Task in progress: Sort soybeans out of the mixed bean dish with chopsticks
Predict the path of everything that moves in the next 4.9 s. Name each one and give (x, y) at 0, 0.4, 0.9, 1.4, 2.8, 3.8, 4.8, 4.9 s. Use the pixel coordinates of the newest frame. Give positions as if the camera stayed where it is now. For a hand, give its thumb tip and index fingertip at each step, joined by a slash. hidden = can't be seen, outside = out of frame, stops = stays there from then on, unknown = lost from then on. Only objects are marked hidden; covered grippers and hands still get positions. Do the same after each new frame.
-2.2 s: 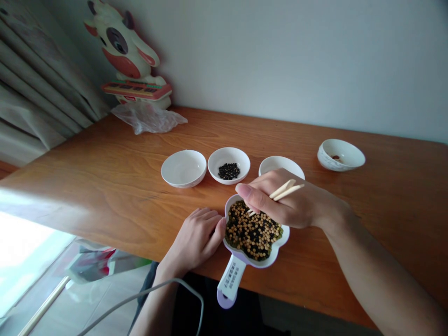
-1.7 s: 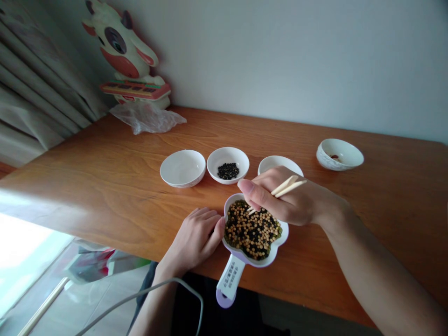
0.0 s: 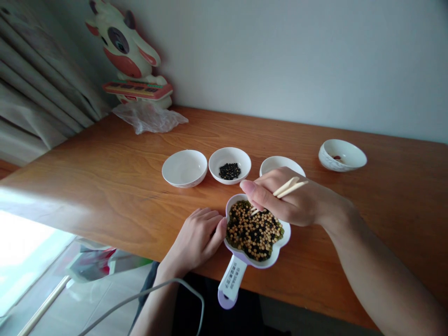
pair of wooden chopsticks: (277, 195) (276, 194) (285, 190) (384, 143) (300, 180) (285, 191) (275, 192) (276, 191)
right hand: (242, 191)/(266, 211) (241, 189)/(265, 211) (251, 178)/(268, 208) (348, 118)/(330, 169) (268, 172)/(286, 193) (249, 185)/(268, 209) (244, 184)/(265, 211) (244, 183)/(265, 211)

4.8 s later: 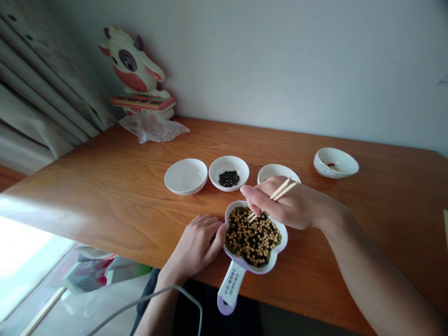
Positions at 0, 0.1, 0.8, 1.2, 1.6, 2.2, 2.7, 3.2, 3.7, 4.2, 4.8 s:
pair of wooden chopsticks: (271, 200) (271, 199) (276, 198) (271, 202) (272, 199) (270, 200) (323, 179) (378, 156) (359, 166) (298, 187) (287, 192)
right hand: (242, 192)/(263, 217) (242, 191)/(262, 217) (244, 192)/(262, 216) (242, 196)/(262, 217) (241, 192)/(260, 218) (240, 191)/(257, 220) (282, 165)/(287, 202) (347, 132)/(329, 171) (310, 154)/(307, 184) (264, 180)/(282, 206) (253, 190)/(272, 211)

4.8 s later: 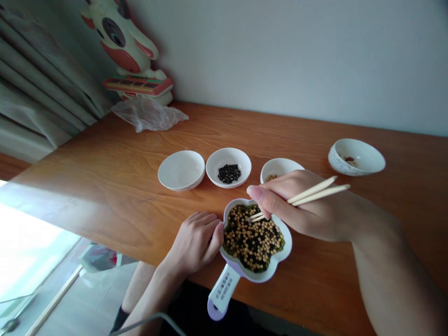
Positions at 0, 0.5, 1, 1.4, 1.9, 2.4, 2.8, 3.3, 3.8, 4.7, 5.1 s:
pair of wooden chopsticks: (295, 201) (296, 198) (296, 206) (277, 221) (273, 229) (271, 231) (266, 228) (272, 240) (307, 242) (303, 264) (307, 252)
left hand: (223, 226)/(215, 243) (225, 225)/(217, 241) (225, 226)/(218, 242) (226, 226)/(220, 241) (225, 227)/(221, 240) (225, 228)/(221, 241) (226, 227)/(224, 238) (226, 224)/(220, 239) (226, 223)/(221, 238) (224, 222)/(216, 239) (224, 222)/(215, 239)
right hand: (252, 196)/(274, 220) (257, 188)/(277, 216) (253, 200)/(273, 224) (235, 214)/(256, 241) (228, 225)/(251, 247) (225, 225)/(249, 250) (224, 224)/(248, 246) (233, 233)/(250, 246) (298, 224)/(290, 237) (305, 280)/(288, 258) (287, 246)/(284, 240)

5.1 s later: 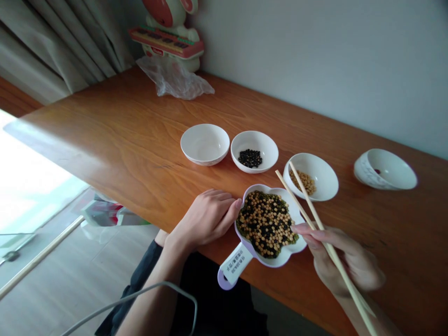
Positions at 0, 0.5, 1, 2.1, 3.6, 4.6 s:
pair of wooden chopsticks: (328, 249) (350, 263) (351, 235) (324, 256) (324, 262) (385, 246)
right hand: (302, 239)/(306, 233) (327, 252)/(318, 238) (350, 226)/(325, 227) (350, 252)/(292, 249) (344, 256)/(291, 254) (442, 264)/(354, 218)

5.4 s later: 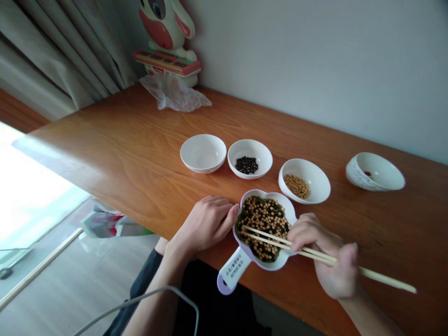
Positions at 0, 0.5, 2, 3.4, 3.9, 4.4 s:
pair of wooden chopsticks: (325, 259) (318, 255) (318, 276) (313, 276) (299, 281) (309, 278)
right hand: (360, 255)/(295, 257) (335, 244)/(288, 254) (324, 274)/(287, 265) (324, 286)/(282, 262) (309, 309)/(278, 269) (316, 290)/(281, 264)

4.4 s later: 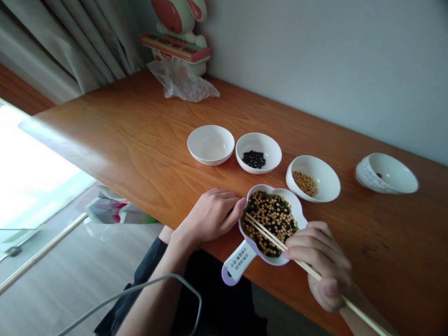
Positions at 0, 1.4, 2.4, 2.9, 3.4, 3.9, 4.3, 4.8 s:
pair of wooden chopsticks: (316, 275) (377, 199) (376, 200) (368, 199) (360, 197) stops
right hand: (324, 287)/(287, 260) (329, 168)/(307, 206) (324, 183)/(323, 216) (330, 182)/(320, 218) (322, 184)/(317, 215) (324, 184)/(322, 213) (320, 184)/(318, 214) (318, 182)/(317, 215)

